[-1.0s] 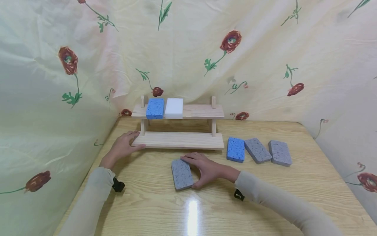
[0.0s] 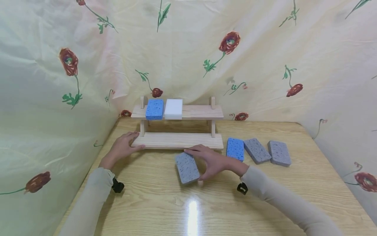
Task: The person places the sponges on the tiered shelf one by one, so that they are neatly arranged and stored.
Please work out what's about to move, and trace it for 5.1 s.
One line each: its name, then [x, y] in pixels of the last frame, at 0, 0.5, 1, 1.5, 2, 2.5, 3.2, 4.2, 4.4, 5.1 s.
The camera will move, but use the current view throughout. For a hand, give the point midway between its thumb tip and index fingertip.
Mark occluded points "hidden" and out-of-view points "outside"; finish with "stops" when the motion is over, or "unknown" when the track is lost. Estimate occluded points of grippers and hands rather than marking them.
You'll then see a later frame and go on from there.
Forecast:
gray speckled sponge: [187, 168] [193, 160] [199, 149] [201, 138] [202, 127] [202, 119] [200, 110] [198, 108] stops
right hand: [197, 165] [203, 157] [209, 147] [213, 137] [213, 127] [214, 118] [212, 110] [209, 108] stops

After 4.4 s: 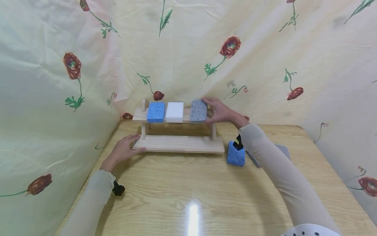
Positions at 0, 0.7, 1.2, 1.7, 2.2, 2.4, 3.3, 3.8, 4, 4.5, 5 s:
right hand: [209, 110] [208, 111] [208, 111] [207, 111] [206, 112] [206, 112] [206, 112] [206, 113] [206, 113] [209, 116] [217, 122]

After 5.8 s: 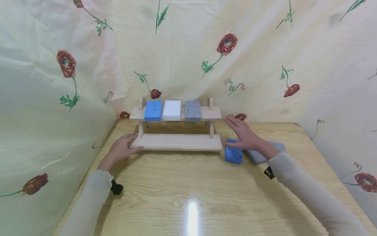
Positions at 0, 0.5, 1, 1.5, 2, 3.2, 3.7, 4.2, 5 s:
right hand: [231, 131] [238, 140] [244, 148] [245, 151] [245, 151] [243, 151] [242, 150] [242, 149] [247, 146]

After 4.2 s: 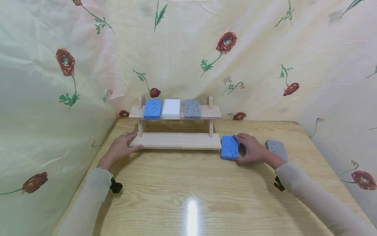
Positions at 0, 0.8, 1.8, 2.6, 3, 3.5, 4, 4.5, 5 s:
blue speckled sponge: [230, 147] [234, 145] [231, 140] [218, 138] [210, 137] [199, 137] [190, 138] [180, 139] [170, 140]
right hand: [241, 147] [246, 145] [243, 139] [230, 137] [222, 137] [211, 137] [202, 138] [192, 139] [182, 139]

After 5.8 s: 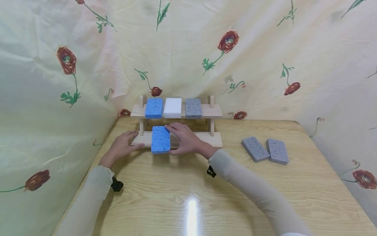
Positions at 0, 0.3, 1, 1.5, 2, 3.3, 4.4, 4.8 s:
right hand: [173, 139] [170, 139] [168, 138] stops

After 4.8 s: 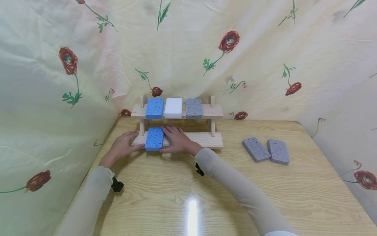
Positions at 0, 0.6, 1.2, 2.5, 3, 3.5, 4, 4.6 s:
right hand: [166, 138] [174, 139] [188, 142] [227, 144] [246, 144] [256, 146] [261, 147] [262, 148]

